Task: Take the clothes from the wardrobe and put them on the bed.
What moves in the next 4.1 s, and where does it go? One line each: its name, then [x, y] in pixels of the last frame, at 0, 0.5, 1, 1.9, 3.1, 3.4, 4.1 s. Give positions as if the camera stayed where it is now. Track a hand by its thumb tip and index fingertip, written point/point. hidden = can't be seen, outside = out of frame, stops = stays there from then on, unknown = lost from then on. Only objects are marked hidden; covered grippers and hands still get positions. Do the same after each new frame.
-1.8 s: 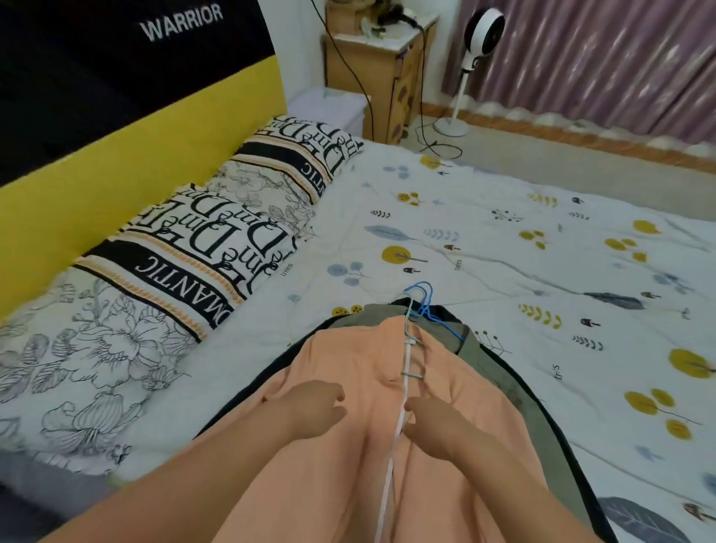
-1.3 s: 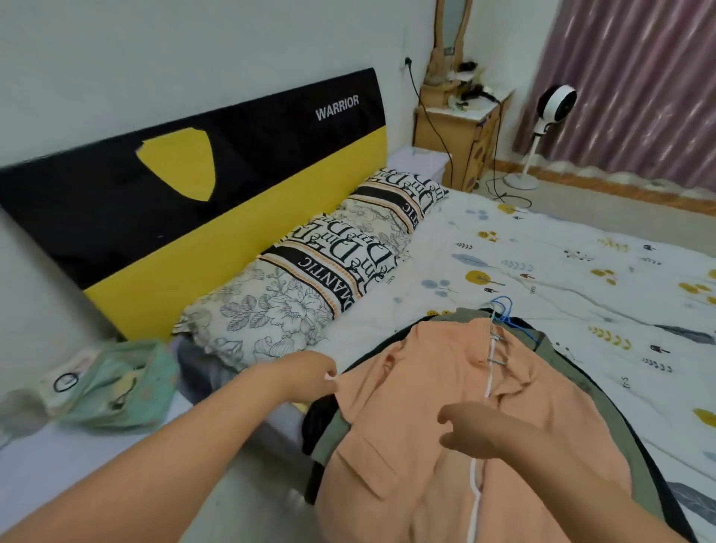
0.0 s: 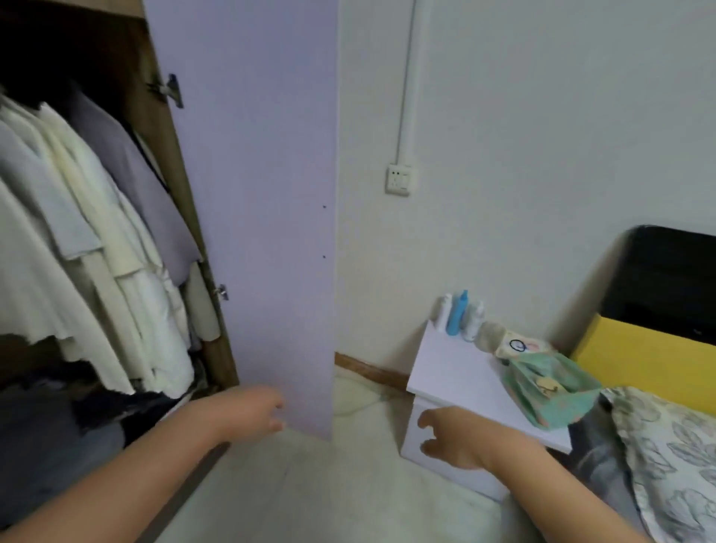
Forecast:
cream ruffle-collar top on hanger: [28, 286] [28, 286] [28, 286] outside [154, 213] [201, 230] [329, 325]
left hand: [289, 413]/[284, 402] [105, 381]/[105, 378] outside outside [115, 196]/[108, 214] [192, 208]/[172, 218] [358, 247]/[362, 256]
right hand: [419, 437]/[414, 415] [244, 357]/[241, 348] [106, 260]/[96, 258] outside [240, 192]/[255, 200] [301, 203]/[307, 214] [497, 322]/[491, 354]

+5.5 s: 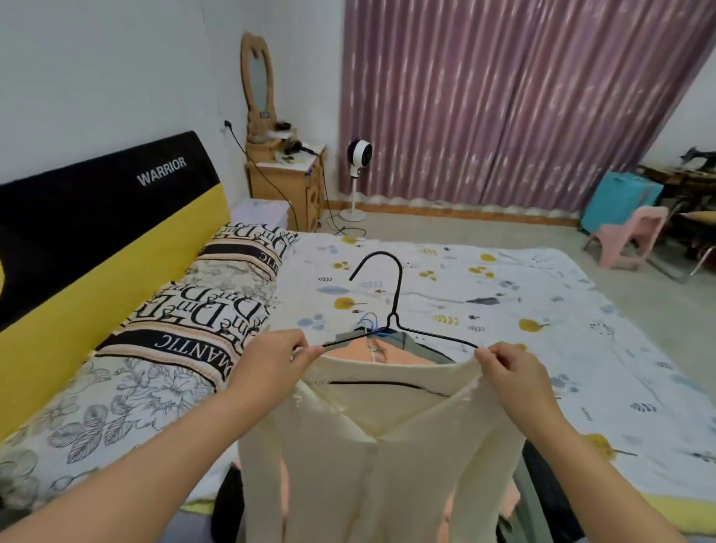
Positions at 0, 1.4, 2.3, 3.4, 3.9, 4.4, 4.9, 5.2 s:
cream ruffle-collar top on hanger: [375, 470] [377, 411] [364, 438] stops
left hand: [320, 337]/[306, 349] [360, 395]/[343, 379] [302, 410]/[299, 406] unknown
right hand: [478, 347]/[491, 375] [393, 386]/[402, 368] [392, 403]/[387, 394] outside unknown

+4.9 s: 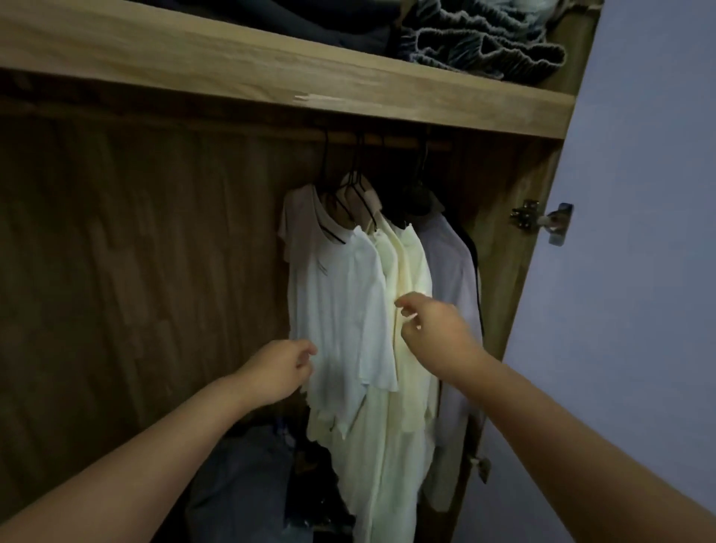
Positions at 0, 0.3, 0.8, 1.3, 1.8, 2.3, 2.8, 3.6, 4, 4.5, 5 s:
white T-shirt with small print on hanger: [338, 313] [335, 318] [289, 299] [344, 352] [503, 529] outside hidden hidden hidden hidden hidden
left hand: [313, 361]/[317, 348] [293, 290]/[300, 272] [289, 224]/[297, 203] [294, 241]/[290, 222] [406, 322]/[396, 347] [623, 402]/[576, 417] unknown
right hand: [408, 319]/[394, 296] [339, 253]/[342, 240] [306, 220]/[298, 198] [390, 302]/[362, 271] outside/[628, 450] outside unknown

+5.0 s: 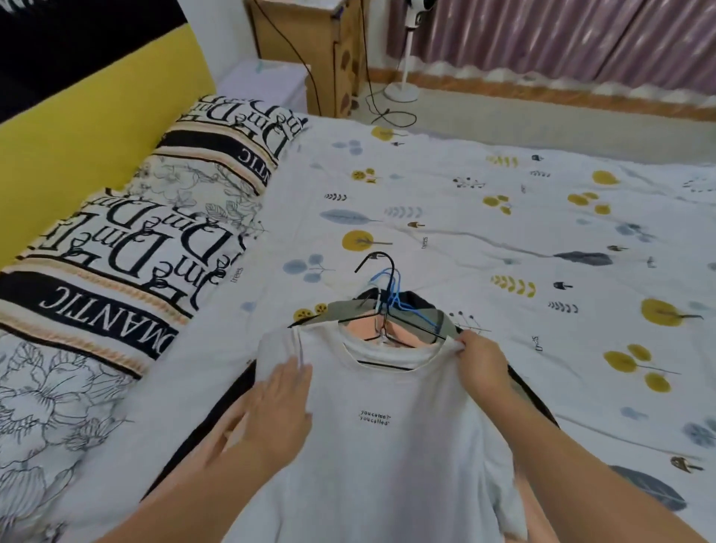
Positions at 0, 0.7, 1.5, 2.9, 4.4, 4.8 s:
white T-shirt with small print on hanger: [375, 448] [375, 464] outside stops
left hand: [305, 428]/[300, 376] [338, 430]/[328, 393] outside unknown
right hand: [469, 351]/[455, 352] [405, 394]/[414, 361] outside unknown

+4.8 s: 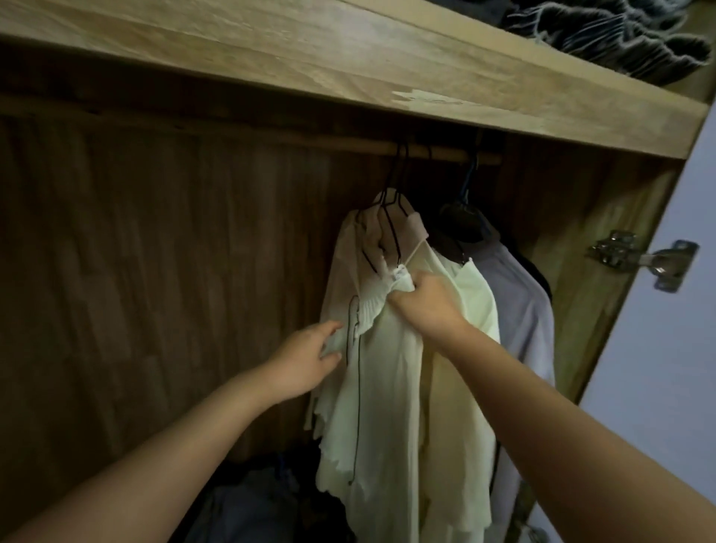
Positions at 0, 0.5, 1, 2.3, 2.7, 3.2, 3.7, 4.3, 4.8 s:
cream lace-up knit top on hanger: [375, 386] [365, 369] [522, 525] hidden hidden hidden hidden hidden hidden
left hand: [343, 349]/[347, 315] [345, 277]/[354, 251] [377, 298]/[376, 250] unknown
right hand: [394, 295]/[387, 289] [405, 279]/[401, 238] outside unknown

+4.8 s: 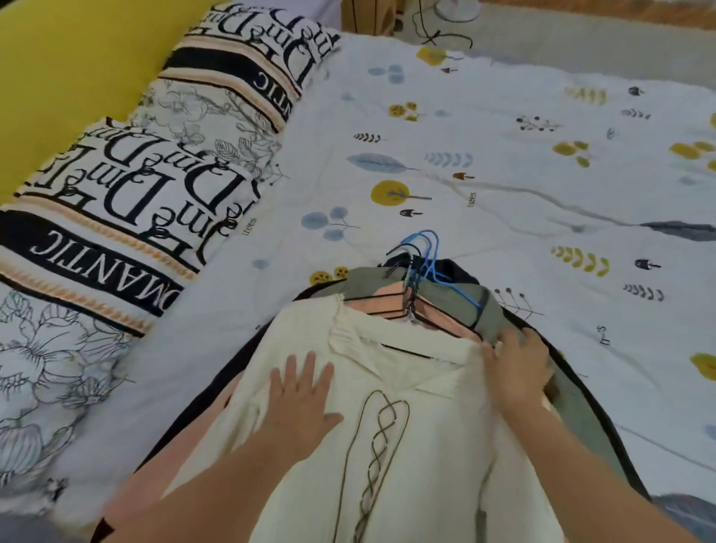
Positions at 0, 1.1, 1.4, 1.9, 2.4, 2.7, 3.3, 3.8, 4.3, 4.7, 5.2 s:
cream lace-up knit top on hanger: [380, 442] outside outside outside outside hidden hidden hidden hidden hidden hidden
left hand: [340, 404]/[325, 354] outside outside unknown
right hand: [485, 342]/[498, 334] outside outside unknown

